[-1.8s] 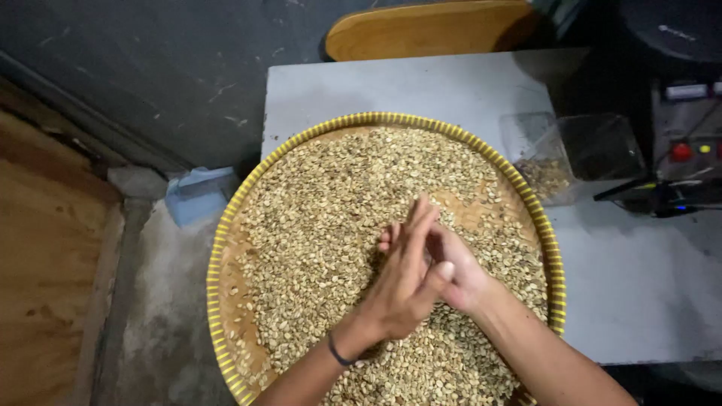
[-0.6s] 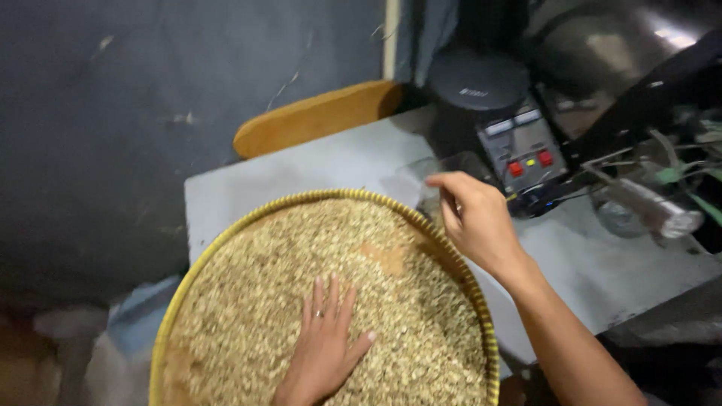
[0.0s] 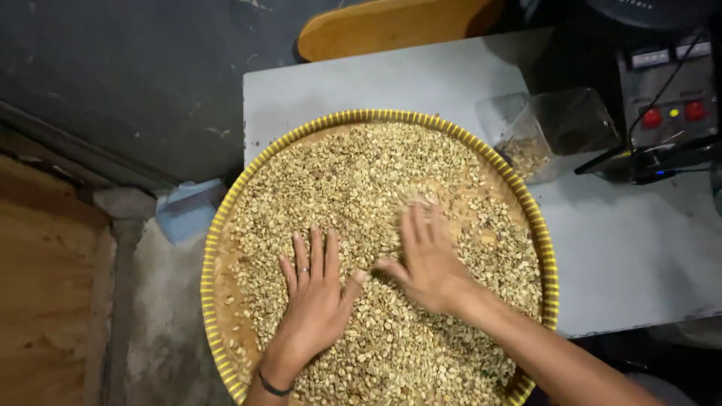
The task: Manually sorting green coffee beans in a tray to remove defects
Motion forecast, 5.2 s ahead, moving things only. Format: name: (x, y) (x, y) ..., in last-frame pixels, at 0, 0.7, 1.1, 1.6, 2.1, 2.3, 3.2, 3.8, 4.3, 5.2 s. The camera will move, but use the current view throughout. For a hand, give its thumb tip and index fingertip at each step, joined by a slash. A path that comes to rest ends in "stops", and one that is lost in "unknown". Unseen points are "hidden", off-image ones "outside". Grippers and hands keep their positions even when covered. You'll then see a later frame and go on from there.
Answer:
pile of green coffee beans: (380, 268) (373, 259) (367, 259) (366, 260) (367, 257) (366, 258) (363, 262) stops
left hand: (363, 270)/(330, 229) (348, 256)/(323, 218) (344, 271)/(293, 238) (336, 263)/(333, 241) (343, 258)/(345, 255) (339, 257)/(342, 253) (334, 262)/(339, 253) (335, 224)/(341, 230) (320, 217)/(327, 212) (319, 208)/(338, 218)
right hand: (372, 259)/(402, 204) (376, 312)/(341, 272) (414, 274)/(397, 244) (407, 258)/(397, 247) (403, 247)/(394, 240) (392, 256)/(385, 252) (392, 236)/(389, 231) (380, 249)/(378, 245) (371, 262)/(380, 253) (352, 198)/(347, 186)

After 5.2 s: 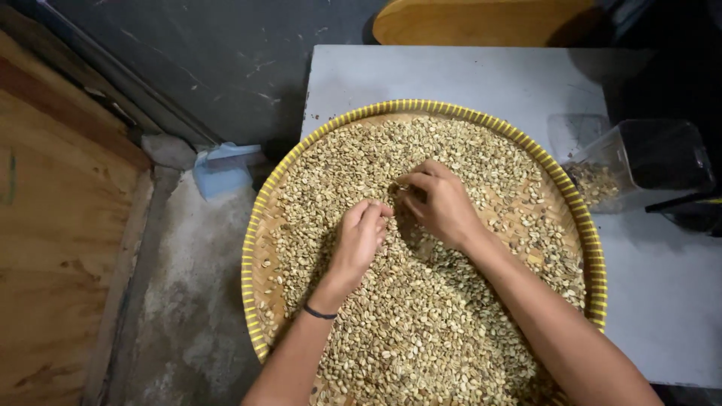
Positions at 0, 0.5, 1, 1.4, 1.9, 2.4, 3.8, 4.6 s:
left hand: (377, 205)/(392, 217) (372, 203)/(385, 208) (385, 205)/(388, 201) (400, 197)/(404, 195) (407, 197)/(403, 196) (408, 204)/(405, 205) (410, 207)/(413, 204) (409, 206)/(413, 200)
right hand: (405, 200)/(403, 188) (410, 203)/(408, 197) (428, 222)/(428, 217) (453, 198)/(449, 186) (458, 187)/(450, 179) (445, 193)/(424, 192) (464, 178)/(448, 170) (434, 188)/(431, 185)

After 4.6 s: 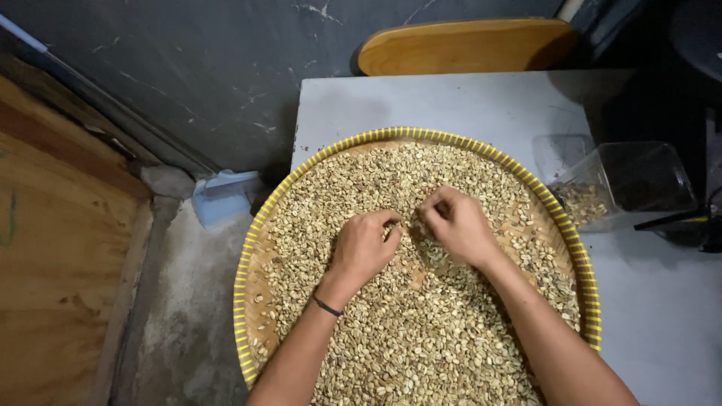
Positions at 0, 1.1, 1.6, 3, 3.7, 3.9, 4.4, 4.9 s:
left hand: (398, 236)/(401, 229) (372, 204)/(381, 208) (402, 246)/(407, 235) (403, 228)/(414, 220) (403, 238)/(409, 235) (397, 249)/(403, 249) (381, 250)/(388, 248) (371, 256)/(384, 255)
right hand: (422, 216)/(420, 212) (424, 236)/(417, 232) (433, 241)/(420, 236) (430, 227)/(428, 226) (440, 243)/(436, 231) (437, 240)/(425, 238) (436, 249)/(424, 246) (403, 270)/(400, 268)

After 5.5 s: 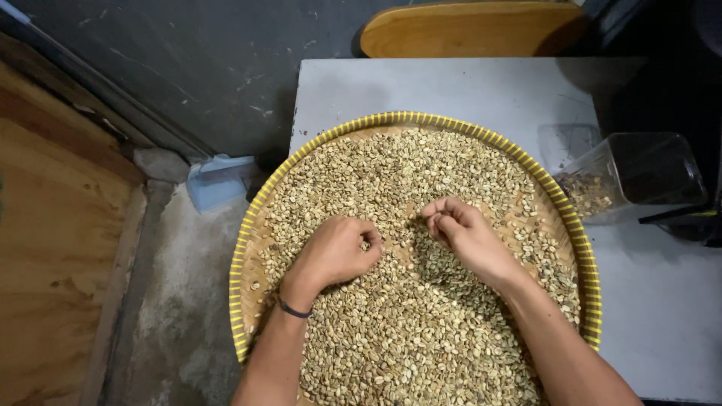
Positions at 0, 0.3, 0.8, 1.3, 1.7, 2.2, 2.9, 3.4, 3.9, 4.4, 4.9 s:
left hand: (380, 249)/(380, 251) (373, 255)/(380, 250) (376, 250)/(385, 245) (376, 256)/(382, 253) (387, 256)/(386, 258) (383, 234)/(383, 237) (392, 249)/(398, 247) (397, 246)/(392, 251) (397, 225)/(402, 225) (406, 266)/(409, 268) (382, 228)/(376, 226)
right hand: (438, 220)/(422, 219) (413, 245)/(406, 239) (408, 249)/(398, 243) (443, 228)/(433, 226) (431, 268)/(427, 268) (430, 270)/(421, 271) (443, 229)/(434, 232) (451, 282)/(445, 282) (449, 246)/(446, 243) (431, 279)/(428, 275) (459, 219)/(456, 228)

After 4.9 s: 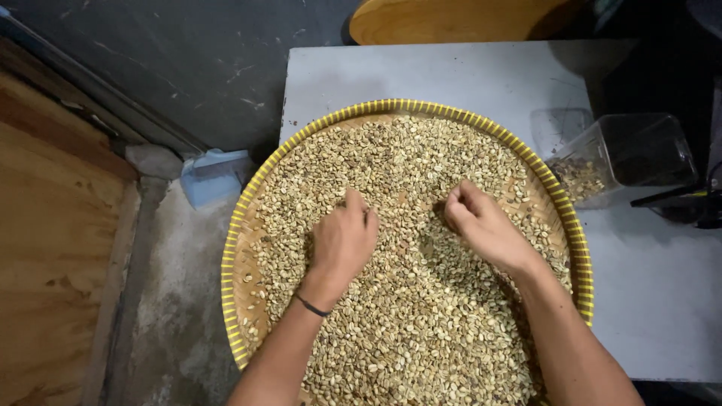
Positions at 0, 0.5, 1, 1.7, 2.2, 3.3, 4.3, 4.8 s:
left hand: (373, 217)/(367, 215) (392, 193)/(397, 198) (355, 234)/(358, 229) (379, 242)/(386, 223) (383, 230)/(389, 216) (386, 243)/(389, 243) (399, 236)/(408, 232) (415, 241)/(418, 239)
right hand: (450, 205)/(447, 215) (456, 207)/(438, 221) (434, 202)/(418, 197) (428, 225)/(417, 210) (423, 211)/(419, 204) (420, 215)/(413, 208) (452, 185)/(459, 198) (449, 205)/(458, 220)

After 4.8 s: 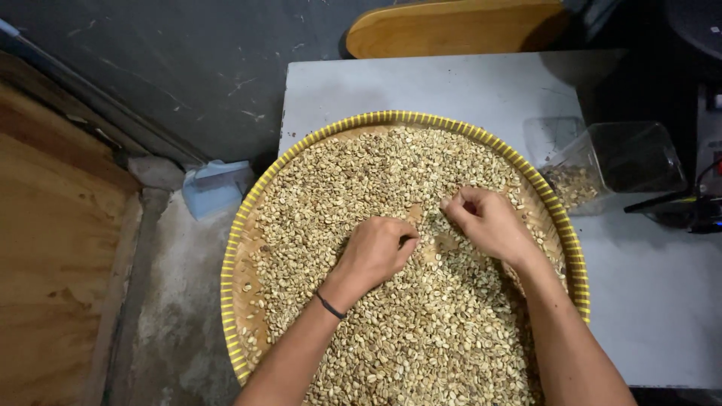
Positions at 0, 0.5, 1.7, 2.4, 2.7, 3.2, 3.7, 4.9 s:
left hand: (412, 249)/(416, 247) (387, 209)/(393, 221) (402, 249)/(398, 246) (371, 213)/(370, 218) (355, 204)/(367, 210) (382, 256)/(392, 248) (381, 255)/(385, 254) (377, 251)/(382, 251)
right hand: (445, 213)/(454, 228) (432, 237)/(426, 236) (454, 221)/(455, 228) (419, 231)/(413, 228) (415, 244)/(403, 240) (419, 237)/(408, 233) (415, 246)/(397, 242) (401, 264)/(400, 258)

